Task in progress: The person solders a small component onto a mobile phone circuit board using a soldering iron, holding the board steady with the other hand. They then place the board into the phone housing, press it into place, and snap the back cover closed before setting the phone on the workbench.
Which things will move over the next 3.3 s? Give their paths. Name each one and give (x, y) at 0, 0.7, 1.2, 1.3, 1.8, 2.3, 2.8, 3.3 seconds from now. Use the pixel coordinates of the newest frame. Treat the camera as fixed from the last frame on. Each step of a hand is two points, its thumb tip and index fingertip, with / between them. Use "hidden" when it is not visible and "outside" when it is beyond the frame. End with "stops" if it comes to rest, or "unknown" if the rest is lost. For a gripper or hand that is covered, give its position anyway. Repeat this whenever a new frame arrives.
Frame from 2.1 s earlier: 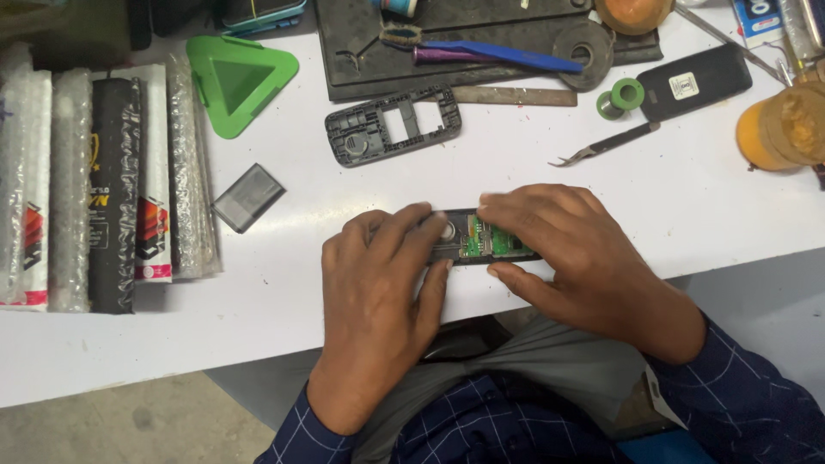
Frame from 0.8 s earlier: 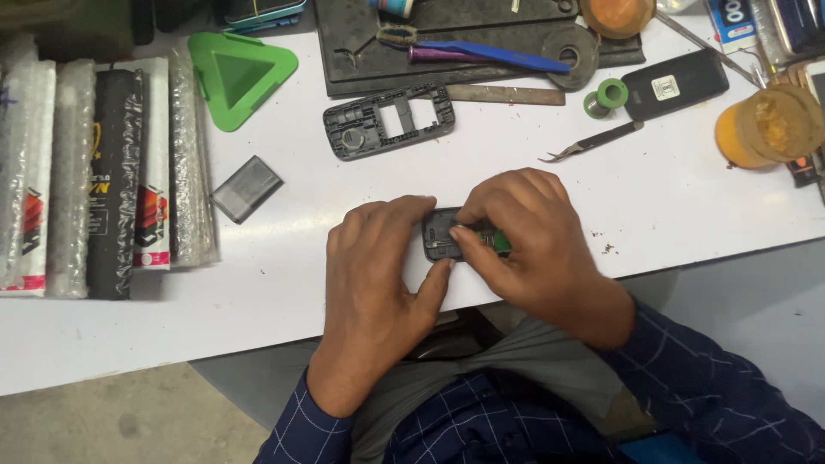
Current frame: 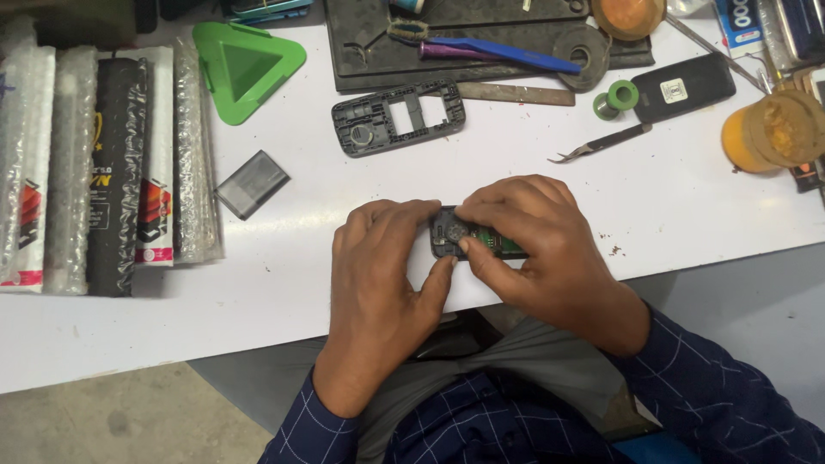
black keypad phone body with green circuit board: (485, 235) (485, 232) (491, 231) (490, 230) (497, 231) (503, 232) (505, 232) (523, 245)
left hand: (449, 260)/(435, 206) (448, 261)/(433, 204) (449, 256)/(437, 178) (448, 255)/(439, 177) (470, 260)/(460, 191) (525, 285)/(517, 238) (514, 272)/(517, 236) (523, 283)/(517, 239)
right hand: (469, 248)/(464, 218) (471, 246)/(463, 204) (490, 258)/(482, 200) (482, 259)/(474, 198) (574, 251)/(551, 220) (570, 272)/(548, 247) (560, 274)/(545, 247) (558, 267)/(539, 246)

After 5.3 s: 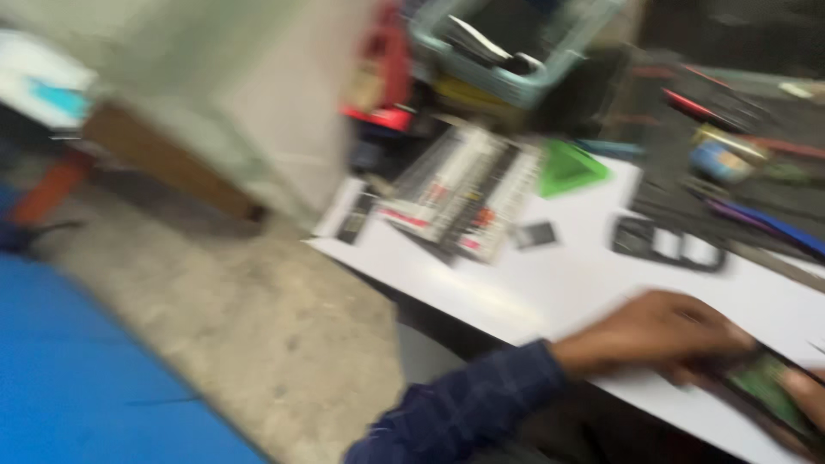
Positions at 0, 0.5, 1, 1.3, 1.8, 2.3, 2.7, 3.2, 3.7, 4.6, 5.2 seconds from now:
black keypad phone body with green circuit board: (767, 387) (773, 399) (765, 405) (768, 401) (771, 403) (766, 403) (768, 402) (766, 399) (723, 388) (703, 376) (698, 384)
dark gray phone housing frame with cutouts: (669, 246) (669, 246) (669, 246) (669, 246) (669, 246) (669, 246) (669, 246) (669, 246) (669, 246) (652, 252) (748, 372)
left hand: (732, 341)/(725, 347) (699, 364)/(716, 357) (689, 353)/(704, 362) (682, 375)/(704, 365) (683, 368)/(703, 370) (680, 366)/(696, 367) (678, 364)/(699, 366) (683, 371)/(694, 358) (653, 396)/(681, 336) (632, 389)/(654, 329) (687, 338)/(690, 290)

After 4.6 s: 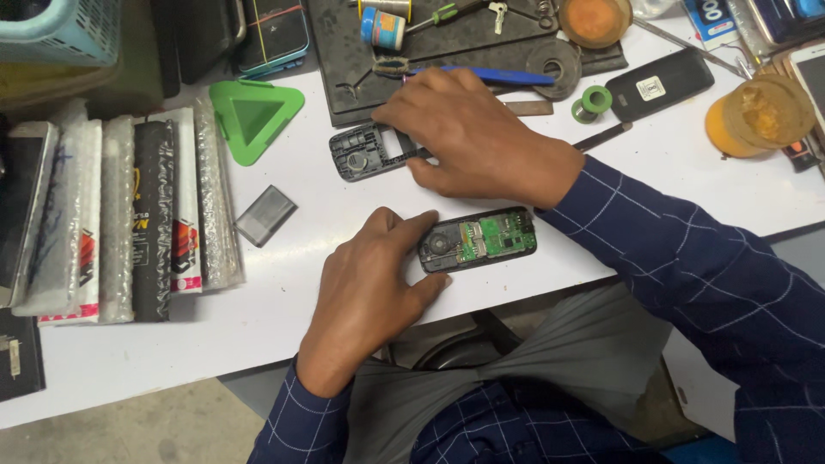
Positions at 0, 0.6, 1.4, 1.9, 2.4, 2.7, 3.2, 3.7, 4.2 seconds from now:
dark gray phone housing frame with cutouts: (387, 147) (497, 223) (507, 218) (481, 238) (480, 239) (480, 239) (476, 240) (477, 239) (471, 234)
left hand: (442, 284)/(428, 218) (442, 227)/(424, 174) (453, 284)/(389, 173) (442, 285)/(393, 181) (446, 280)/(424, 210) (444, 278)/(434, 224) (446, 289)/(425, 214) (441, 279)/(430, 217) (443, 267)/(429, 213)
right hand: (419, 160)/(382, 114) (548, 235)/(495, 235) (539, 251)/(518, 176) (513, 265)/(485, 197) (509, 269)/(484, 202) (511, 272)/(486, 203) (505, 272)/(484, 205) (504, 272)/(485, 222) (502, 258)/(485, 220)

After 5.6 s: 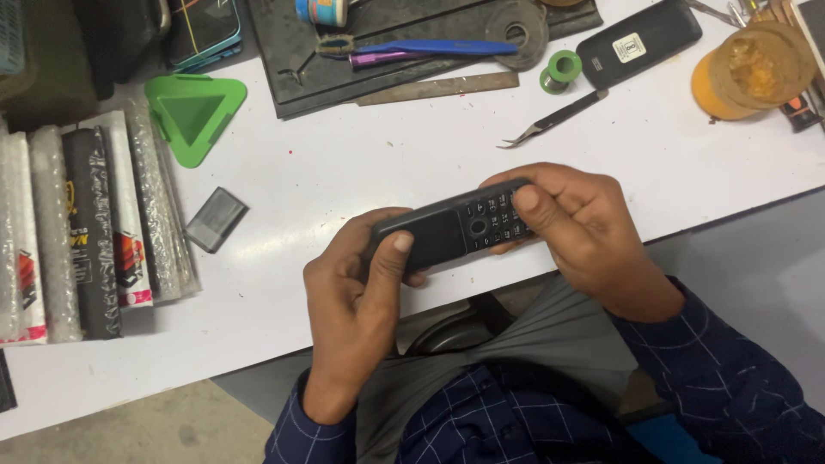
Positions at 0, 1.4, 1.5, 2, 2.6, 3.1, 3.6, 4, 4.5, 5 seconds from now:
black keypad phone body with green circuit board: (454, 228) (471, 243) (469, 242) (484, 232) (461, 257) (434, 254) (430, 265) (440, 268) (455, 259) (458, 246)
dark gray phone housing frame with cutouts: hidden (470, 247) (469, 245) (483, 236) (461, 262) (433, 259) (430, 273) (440, 275) (455, 268) (457, 250)
left hand: (405, 230)/(410, 214) (412, 265)/(419, 238) (405, 263)/(414, 235) (447, 249)/(439, 221) (448, 264)/(448, 240) (395, 264)/(400, 238) (414, 279)/(424, 255) (418, 281)/(433, 259) (379, 277)/(389, 250) (388, 253)/(380, 210)
right hand: (518, 191)/(482, 194) (541, 229)/(513, 201) (553, 229)/(522, 196) (536, 240)/(542, 201) (476, 281)/(480, 240) (450, 272)/(455, 235) (440, 285)/(448, 251) (450, 287)/(460, 254) (501, 281)/(504, 247) (498, 272)/(506, 229)

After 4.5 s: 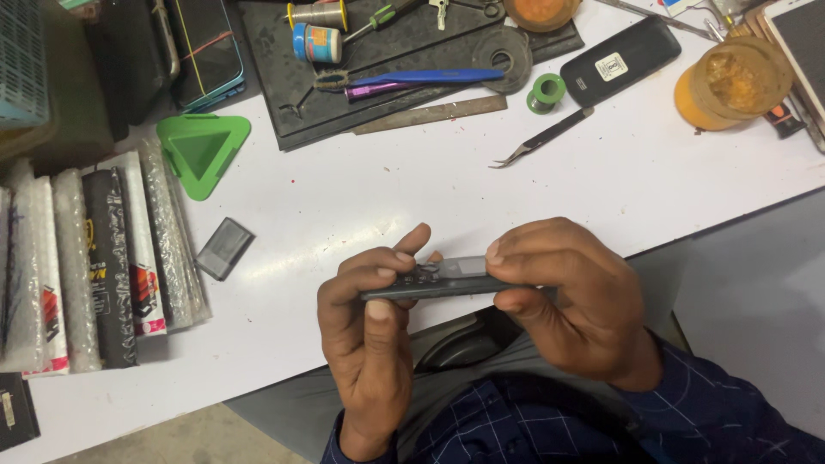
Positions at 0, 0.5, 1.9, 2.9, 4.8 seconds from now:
black keypad phone body with green circuit board: (451, 280) (453, 266) (449, 259) (439, 232) (439, 232)
dark gray phone housing frame with cutouts: (451, 289) (453, 270) (449, 257) (438, 231) (438, 231)
left hand: (379, 300)/(388, 273) (388, 276)/(379, 235) (425, 296)/(384, 223) (389, 262)/(328, 218) (373, 263)/(328, 224)
right hand: (496, 300)/(498, 266) (493, 291)/(499, 249) (496, 240)/(480, 222) (592, 188)/(609, 169) (592, 339)/(548, 288)

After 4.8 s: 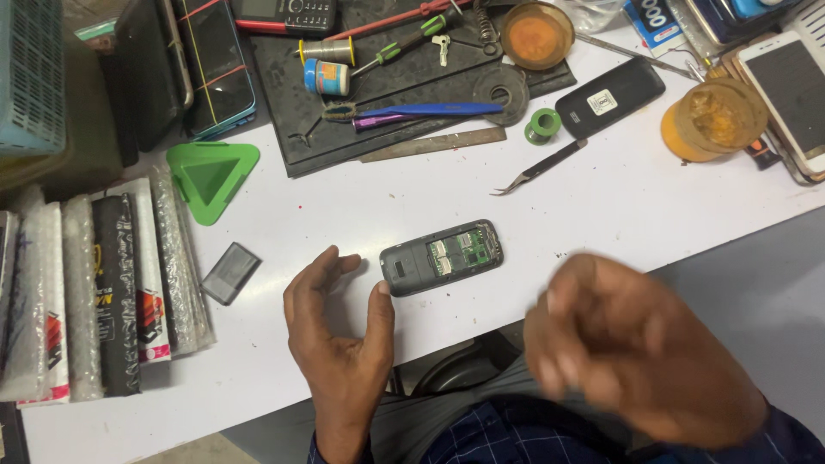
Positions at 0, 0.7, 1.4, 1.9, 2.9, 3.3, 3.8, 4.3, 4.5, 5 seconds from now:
black curved tweezers: (541, 166) (541, 166) (541, 166) (541, 166) (541, 166) (541, 166) (541, 166) (578, 170) (570, 171) (550, 174)
left hand: (380, 290)/(336, 252) (382, 289)/(340, 251) (426, 299)/(378, 240) (420, 297)/(378, 241) (421, 299)/(376, 243) (423, 298)/(377, 242) (421, 295)/(372, 241) (421, 299)/(379, 246) stops
right hand: (601, 367)/(555, 316) outside (306, 138)/(305, 133) (311, 138)/(302, 132) (304, 141)/(304, 134) (288, 137)/(310, 133) (427, 211)/(434, 208) (459, 184)/(449, 175) (462, 194)/(457, 185) (421, 205)/(431, 197)

